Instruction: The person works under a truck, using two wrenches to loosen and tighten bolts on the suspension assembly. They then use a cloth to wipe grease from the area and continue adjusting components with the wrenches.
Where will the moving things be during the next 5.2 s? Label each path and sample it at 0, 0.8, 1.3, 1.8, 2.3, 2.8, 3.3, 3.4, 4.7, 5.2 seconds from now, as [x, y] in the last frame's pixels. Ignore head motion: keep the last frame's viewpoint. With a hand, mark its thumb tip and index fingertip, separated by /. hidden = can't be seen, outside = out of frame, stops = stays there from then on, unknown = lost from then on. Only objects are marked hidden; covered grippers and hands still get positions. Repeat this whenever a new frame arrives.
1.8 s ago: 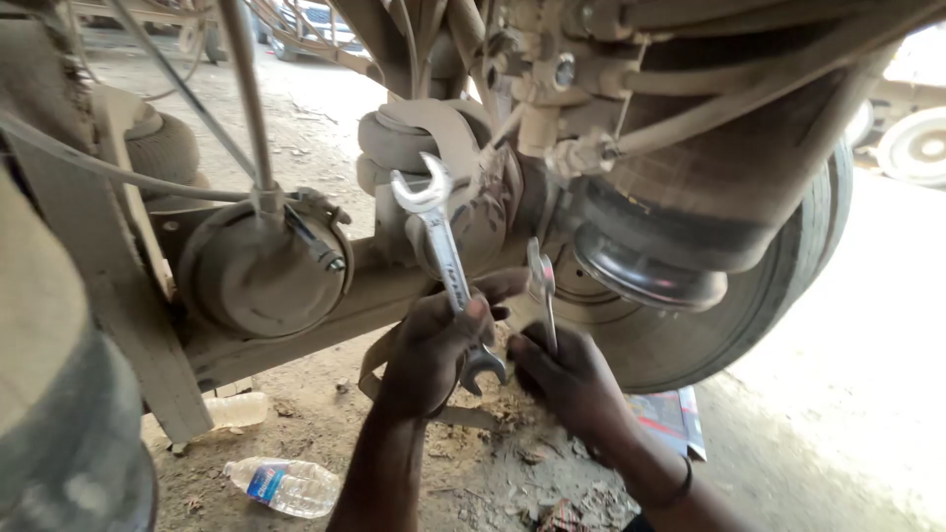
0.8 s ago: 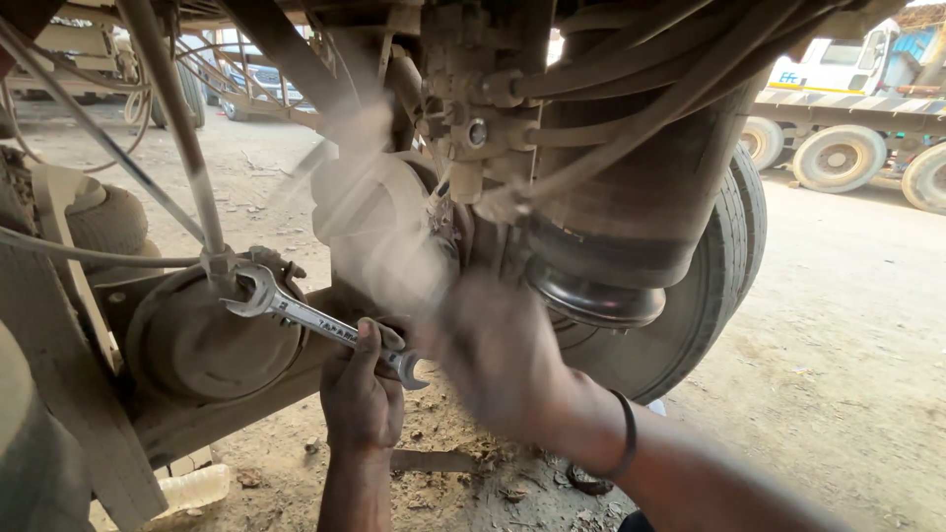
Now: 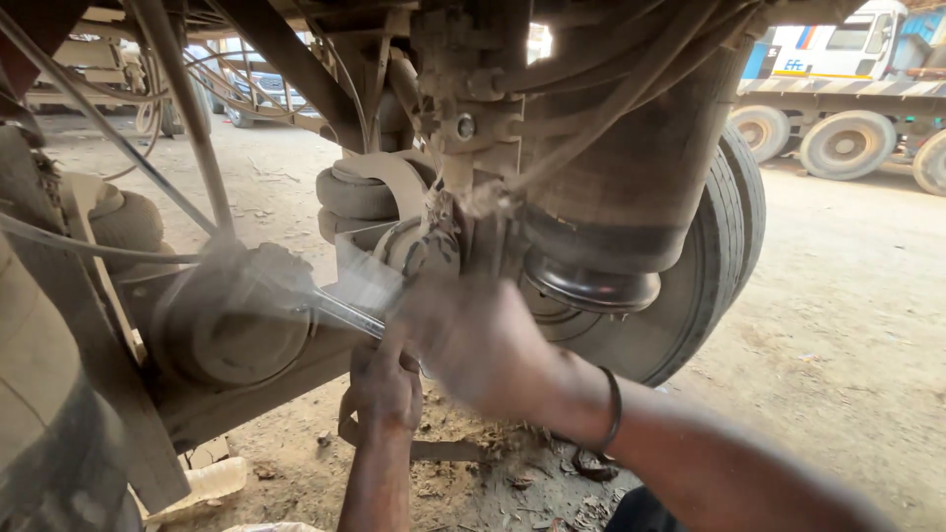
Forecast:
silver open-end wrench: [343, 313] [349, 312] [332, 307] [325, 328] [411, 524] hidden hidden hidden hidden hidden
silver open-end wrench: [347, 288] [385, 224] [316, 331] [471, 313] hidden hidden hidden hidden hidden hidden
left hand: [388, 320]/[409, 331] [397, 314]/[416, 328] [393, 311]/[397, 318] [371, 328]/[382, 338] [414, 483]/[410, 492] [502, 246]/[391, 125] [508, 82]/[496, 46] [498, 62]/[494, 43] [544, 134]/[529, 88] [551, 137]/[535, 89]
right hand: [412, 326]/[412, 311] [438, 299]/[442, 299] [435, 322]/[440, 334] [475, 357]/[495, 356] [454, 519]/[467, 517] [492, 390]/[492, 397] [523, 445]/[540, 444] [535, 444]/[547, 442] outside outside/[473, 494]

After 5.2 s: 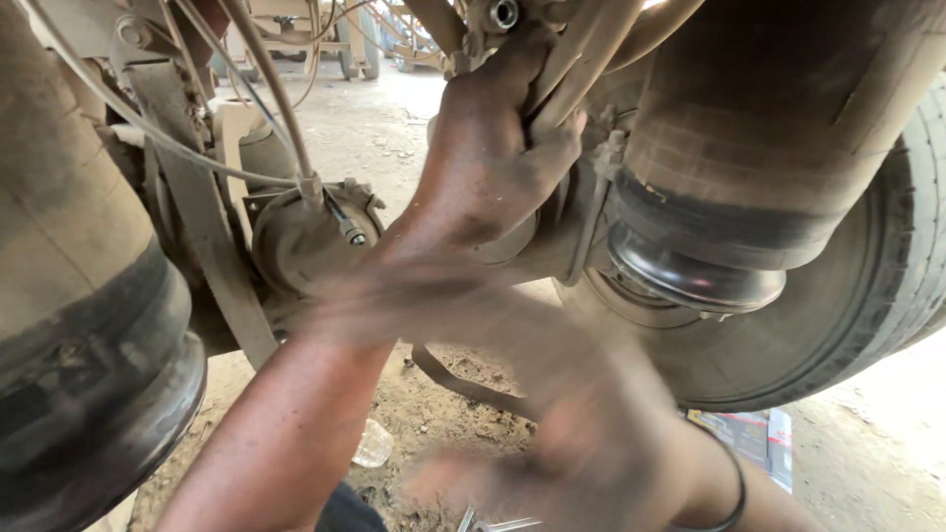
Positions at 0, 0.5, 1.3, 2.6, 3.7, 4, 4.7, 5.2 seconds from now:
black rubber strip: hidden [339, 476] [589, 204] [626, 191] [592, 77] [597, 67] [572, 106] [564, 71]
left hand: [582, 112]/[566, 69] [592, 122]/[577, 38] [615, 167]/[606, 97] [614, 171]/[597, 137] [556, 47]/[572, 73] [576, 24]/[562, 45] [572, 76]/[567, 116] [550, 75]/[566, 90]
right hand: [436, 379]/[419, 350] [422, 441]/[371, 448] [616, 182]/[640, 137] [683, 197]/[667, 191] [640, 84]/[613, 75] [627, 82]/[605, 70] [614, 101]/[611, 101] [582, 111]/[578, 111]

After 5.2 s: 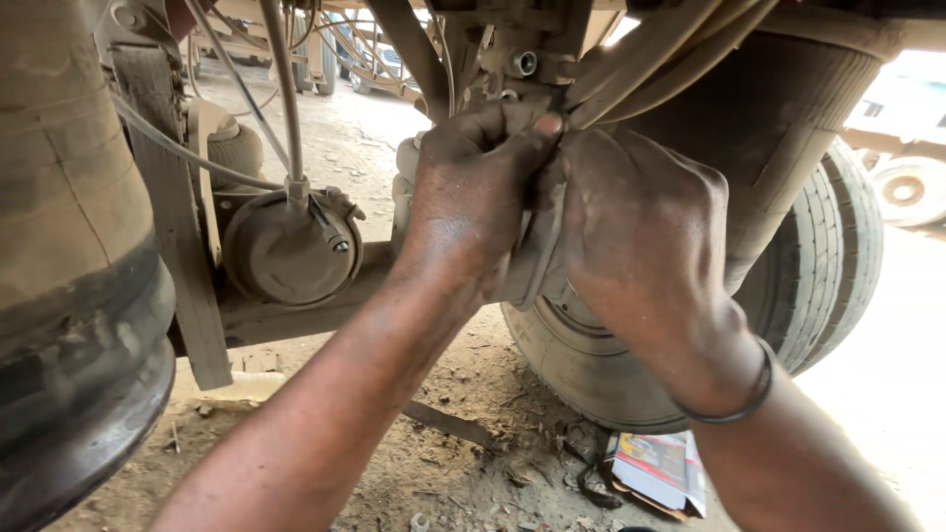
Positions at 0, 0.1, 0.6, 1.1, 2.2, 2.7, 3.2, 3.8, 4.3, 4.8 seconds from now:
black rubber strip: [563, 121] [568, 117] [559, 110] hidden hidden hidden [582, 116] hidden hidden [632, 105]
left hand: [548, 122]/[559, 137] [542, 131]/[555, 133] [551, 133]/[567, 132] [574, 137]/[585, 139] [569, 128]/[577, 135] [569, 111]/[580, 131] [579, 132]/[573, 126] [581, 151]/[586, 142] [572, 116]/[578, 119] [613, 126]/[624, 71]
right hand: [578, 158]/[575, 158] [574, 170]/[579, 179] [583, 158]/[578, 153] [564, 107]/[571, 76] [595, 76]/[604, 42] unknown

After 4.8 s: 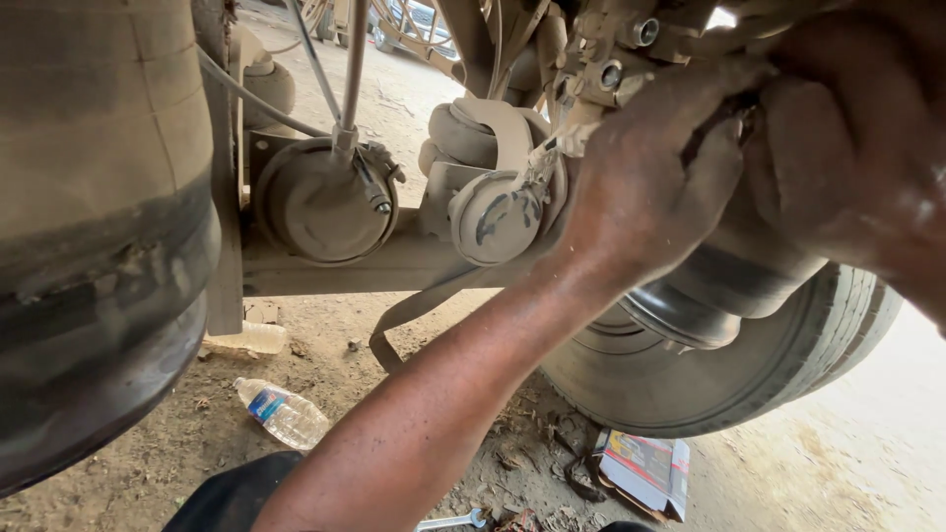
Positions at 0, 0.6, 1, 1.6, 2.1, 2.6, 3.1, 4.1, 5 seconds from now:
black rubber strip: [743, 103] [743, 89] [724, 94] [712, 105] [682, 96] [669, 128] [663, 76] [693, 114] [693, 125]
left hand: [713, 124]/[741, 66] [713, 131]/[704, 61] [694, 142]/[698, 76] [742, 86]/[731, 77] [735, 44]/[718, 63] [726, 61]/[720, 71] [695, 19]/[684, 51] [729, 61]/[718, 68] [726, 86]/[728, 91]
right hand: [757, 88]/[784, 80] [765, 93]/[785, 87] [724, 143]/[727, 145] [721, 135]/[710, 139] [702, 130]/[692, 134] [698, 158]/[691, 173] [692, 89]/[686, 117] [689, 140]/[692, 156] [687, 145]/[690, 164]

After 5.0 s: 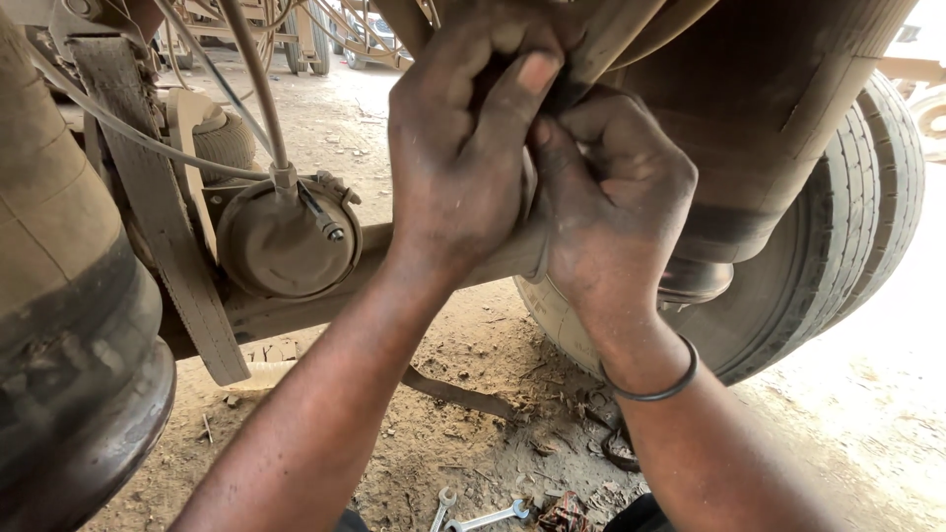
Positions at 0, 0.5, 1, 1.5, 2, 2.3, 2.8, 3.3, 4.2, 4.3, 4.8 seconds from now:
black rubber strip: [559, 95] [540, 97] [537, 101] [526, 92] [565, 67] [565, 67] hidden hidden hidden hidden hidden
dirty red patterned cloth: [560, 514] [560, 514] [560, 514] [560, 514] [560, 514] [560, 514] [560, 514] [551, 514] [467, 478] [474, 469] [466, 444]
left hand: [533, 56]/[540, 60] [513, 25]/[520, 51] [506, 33]/[509, 75] outside/[511, 40] [393, 141]/[398, 141] [399, 212]/[405, 219] [412, 314]/[405, 317] [433, 425]/[419, 428] [439, 482]/[444, 483] [444, 481]/[443, 484] [418, 430]/[411, 431]
right hand: [541, 118]/[546, 136] [548, 138]/[531, 142] [545, 148]/[538, 159] [540, 135]/[530, 128] [542, 190]/[540, 183] [511, 227]/[511, 225] [454, 329]/[459, 330] outside [474, 451]/[473, 455] [481, 446]/[482, 450] [562, 453]/[561, 453]

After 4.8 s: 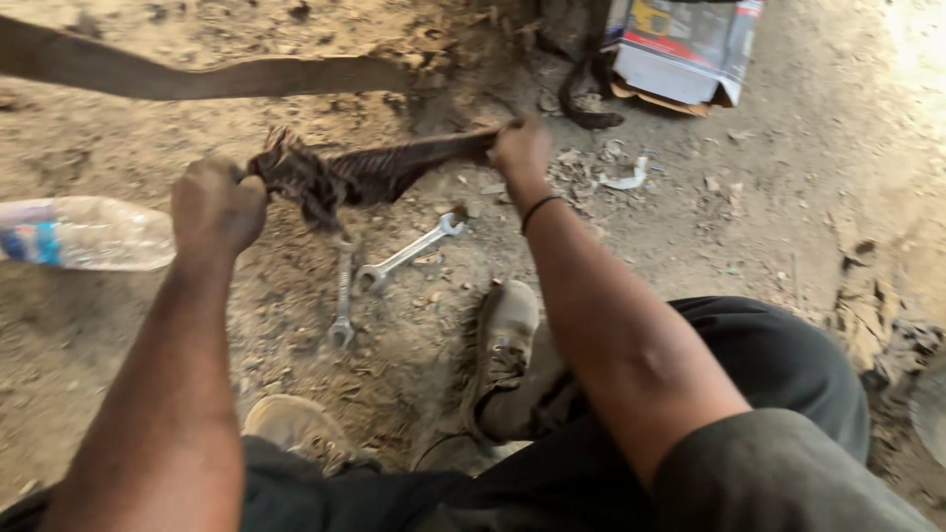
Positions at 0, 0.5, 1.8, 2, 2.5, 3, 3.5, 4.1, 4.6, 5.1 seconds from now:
dirty red patterned cloth: [355, 173] [388, 242] [305, 257] [289, 225] [324, 196] [302, 284] [312, 298] [297, 283] [264, 333] [258, 349]
left hand: [255, 183]/[247, 182] [309, 144]/[317, 132] [138, 164]/[137, 153] [86, 164]/[70, 163] [170, 170]/[154, 160] [291, 243]/[292, 210] [249, 235]/[260, 131] [251, 203]/[241, 197] [281, 223]/[278, 202] [278, 224]/[277, 204]
right hand: [509, 129]/[507, 127] [282, 150]/[289, 144] [464, 184]/[461, 178] [485, 159]/[483, 150] [502, 95]/[501, 74] [357, 187]/[348, 174] [344, 208]/[320, 173] [338, 184]/[322, 156] [316, 220]/[307, 204] [321, 238]/[314, 217]

